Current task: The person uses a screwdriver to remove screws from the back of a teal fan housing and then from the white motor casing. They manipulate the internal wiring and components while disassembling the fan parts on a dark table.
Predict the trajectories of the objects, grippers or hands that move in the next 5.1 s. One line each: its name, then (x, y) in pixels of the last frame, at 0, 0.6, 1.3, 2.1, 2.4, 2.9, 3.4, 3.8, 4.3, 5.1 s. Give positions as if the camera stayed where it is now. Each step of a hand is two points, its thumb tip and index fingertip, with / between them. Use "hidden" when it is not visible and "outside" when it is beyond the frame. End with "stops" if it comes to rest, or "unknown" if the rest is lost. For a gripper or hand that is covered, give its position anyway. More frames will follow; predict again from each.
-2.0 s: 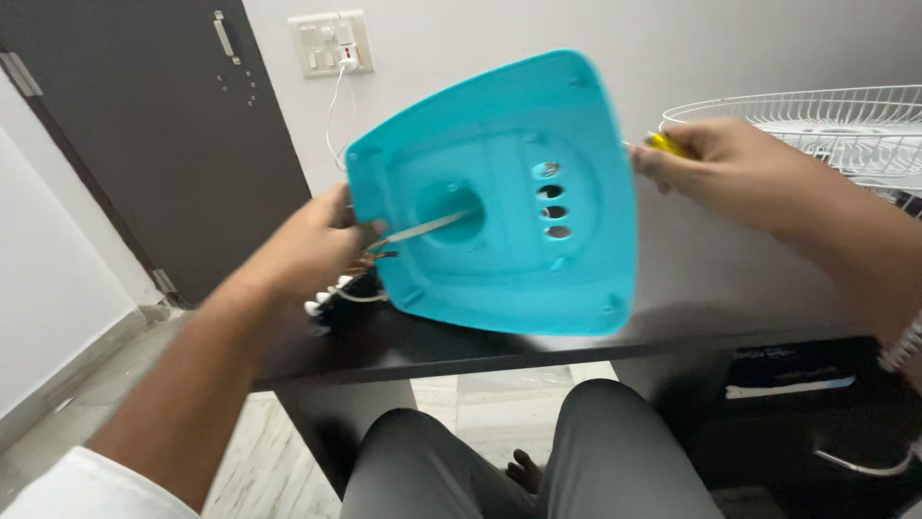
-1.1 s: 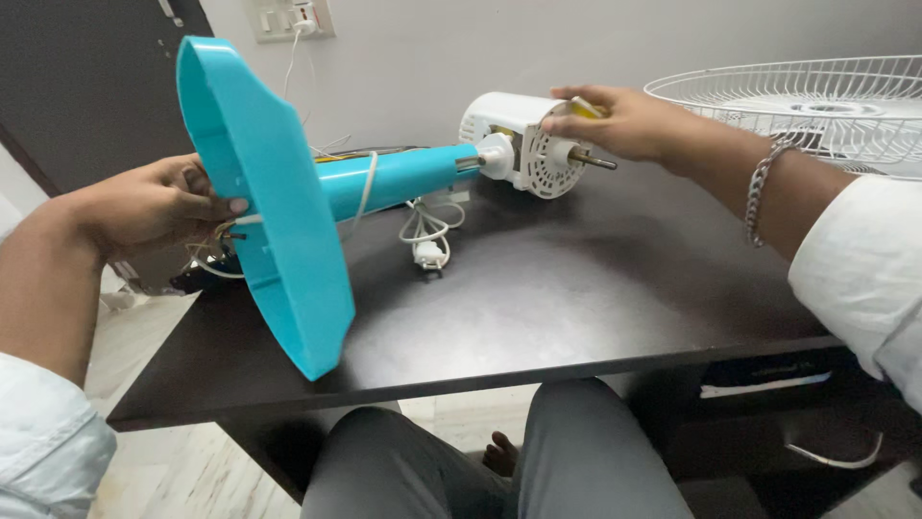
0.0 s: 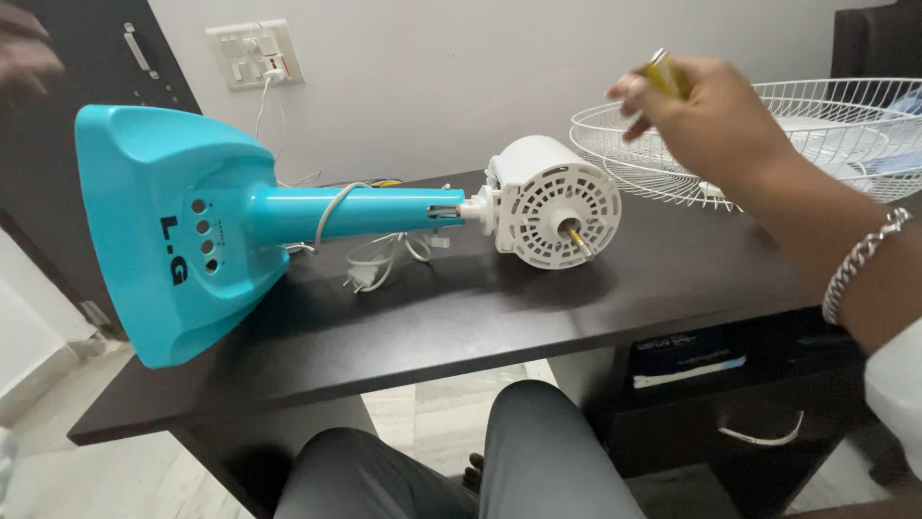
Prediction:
yellow screwdriver: (664, 78) (589, 113) (602, 150) (599, 141) (598, 147) (599, 164) (629, 216) (617, 219) (619, 190) (628, 144)
left hand: (208, 131)/(203, 113) (539, 164)/(522, 130) (520, 193)/(496, 167) (525, 192)/(517, 164) (554, 191)/(551, 153) (570, 174)/(568, 145) (548, 153)/(558, 136) (495, 258)/(558, 137) (494, 241)/(552, 131) (490, 232)/(552, 98)
right hand: (624, 88)/(620, 98) (561, 108)/(562, 117) (579, 134)/(573, 152) (599, 154)/(580, 159) (584, 158)/(583, 152) (594, 170)/(591, 146) (609, 209)/(627, 199) (592, 216)/(616, 206) (593, 198)/(601, 178) (597, 142)/(605, 128)

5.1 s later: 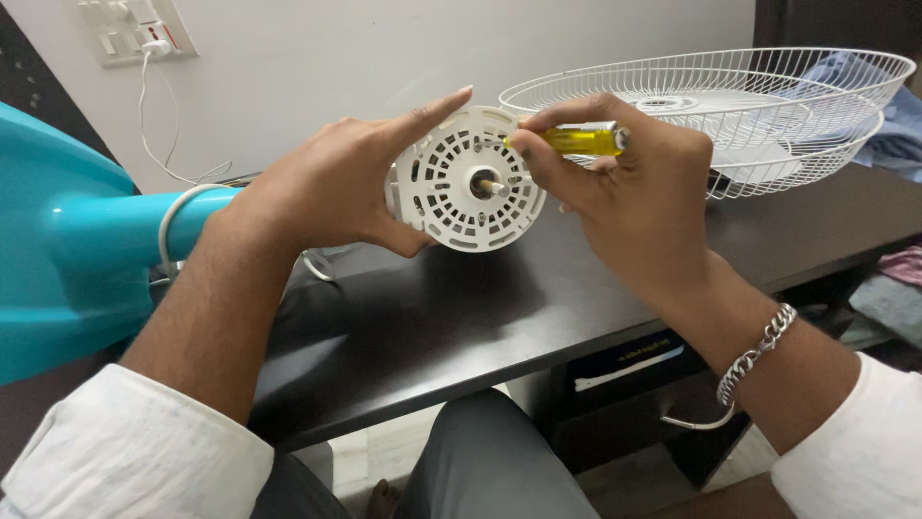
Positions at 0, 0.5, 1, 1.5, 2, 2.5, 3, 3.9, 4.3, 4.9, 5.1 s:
yellow screwdriver: (559, 141) (562, 107) (541, 71) (539, 126) (549, 113) (548, 114) (533, 108) (518, 109) (515, 109) (519, 105) (521, 103)
right hand: (522, 140)/(532, 121) (531, 112)/(581, 52) (504, 83)/(552, 13) (534, 135)/(533, 69) (532, 107)/(546, 48) (532, 105)/(546, 45) (547, 100)/(580, 7) (518, 109)/(517, 68) (526, 110)/(517, 50) (502, 113)/(506, 29) (514, 101)/(505, 36)

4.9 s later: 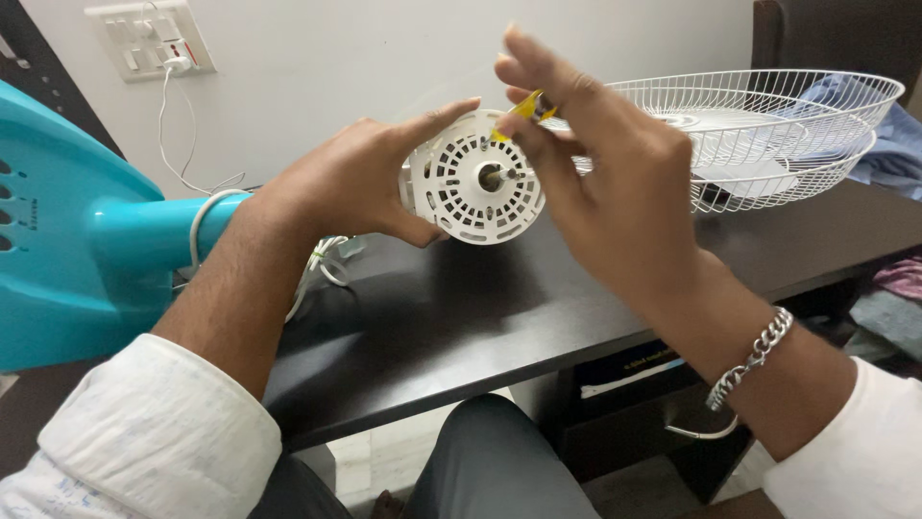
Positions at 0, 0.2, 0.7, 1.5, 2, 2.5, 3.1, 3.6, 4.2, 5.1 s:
yellow screwdriver: (521, 112) (524, 111) (515, 107) (528, 110) (521, 101) (528, 102) (521, 103) (531, 100) (535, 95) (541, 96)
right hand: (506, 120)/(510, 43) (517, 109)/(509, 49) (499, 108)/(509, 49) (520, 110)/(525, 57) (530, 89)/(508, 34) (515, 97)/(520, 45) (528, 91)/(516, 57) (524, 99)/(531, 43) (537, 91)/(548, 37) (534, 99)/(547, 20)

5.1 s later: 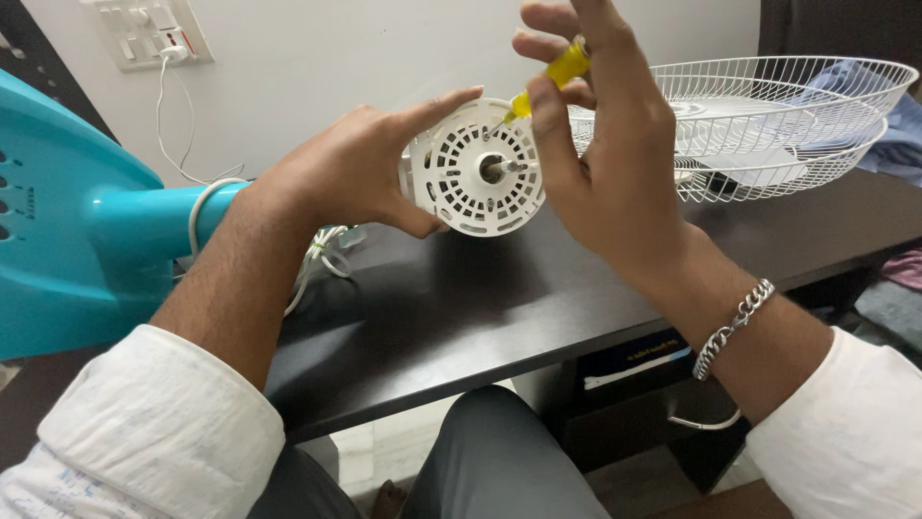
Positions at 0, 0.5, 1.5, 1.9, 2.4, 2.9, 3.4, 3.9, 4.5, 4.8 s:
yellow screwdriver: (545, 84) (561, 77) (520, 91) (523, 96) (523, 92) (518, 88) (516, 94) (521, 94) (514, 93) (514, 96)
right hand: (538, 87)/(552, 4) (557, 74)/(564, 23) (490, 146)/(491, 121) (485, 147)/(498, 129) (479, 146)/(500, 127) (492, 146)/(492, 123) (487, 145)/(502, 124) (490, 150)/(494, 130) (496, 151)/(495, 131) (502, 153)/(496, 134)

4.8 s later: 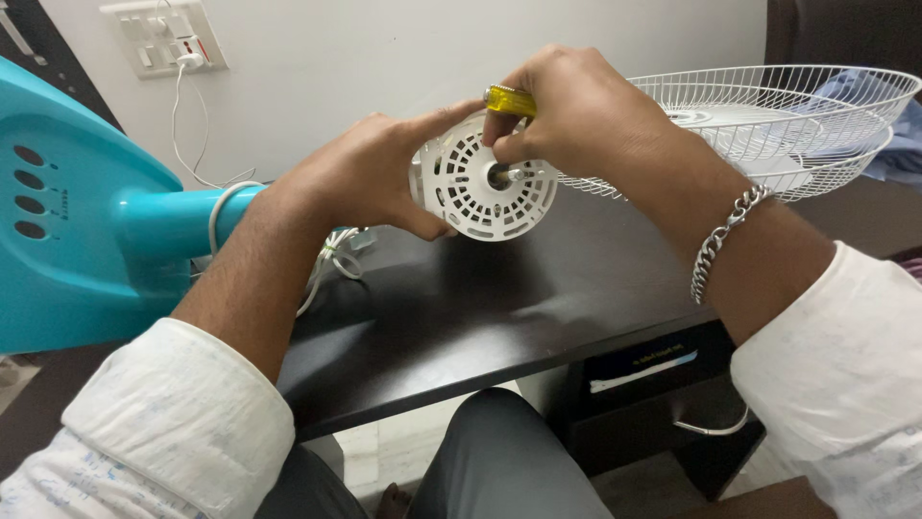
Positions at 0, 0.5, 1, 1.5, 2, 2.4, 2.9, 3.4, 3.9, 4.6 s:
yellow screwdriver: (517, 102) (517, 99) (510, 87) (628, 168) (610, 204) (617, 203) (655, 173) (698, 158) (623, 200) (579, 198)
small metal screw: (491, 143) (490, 138) (482, 130) (591, 190) (590, 218) (590, 217) (595, 217) (595, 217) hidden hidden
right hand: (505, 158)/(500, 139) (492, 155)/(504, 139) (491, 142)/(499, 121) (591, 196)/(605, 187) (594, 224)/(609, 212) (597, 224)/(611, 209) (614, 197)/(623, 194) (675, 121)/(652, 140) (576, 184)/(586, 168) (536, 199)/(541, 180)

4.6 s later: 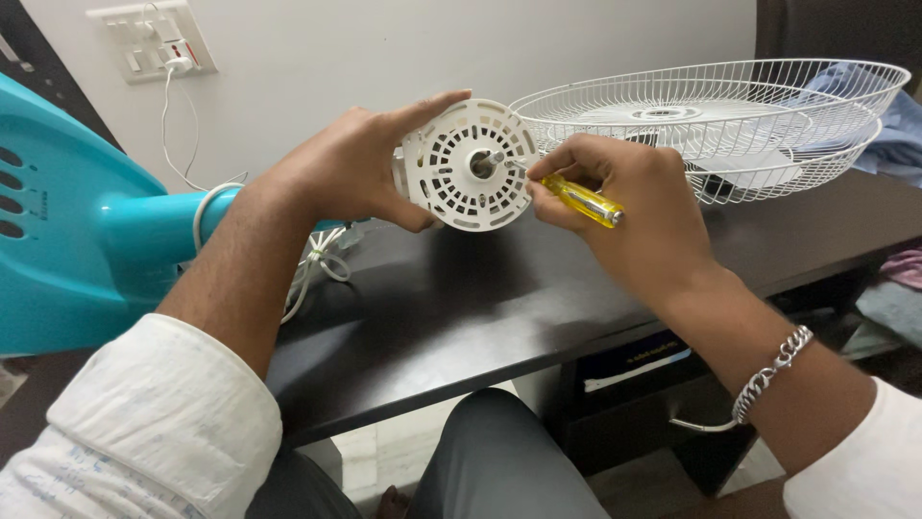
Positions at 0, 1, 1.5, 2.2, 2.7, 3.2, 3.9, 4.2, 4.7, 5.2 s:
yellow screwdriver: (571, 193) (558, 142) (556, 140) (552, 143) (558, 148) (538, 148) (570, 145) (565, 149) stops
right hand: (528, 196)/(533, 177) (509, 153)/(574, 94) (526, 138)/(575, 117) (533, 144)/(530, 80) (564, 143)/(562, 137) (604, 77)/(586, 137) (577, 155)/(601, 139) (566, 157)/(593, 143) (555, 158)/(572, 139) (557, 158)/(580, 142)

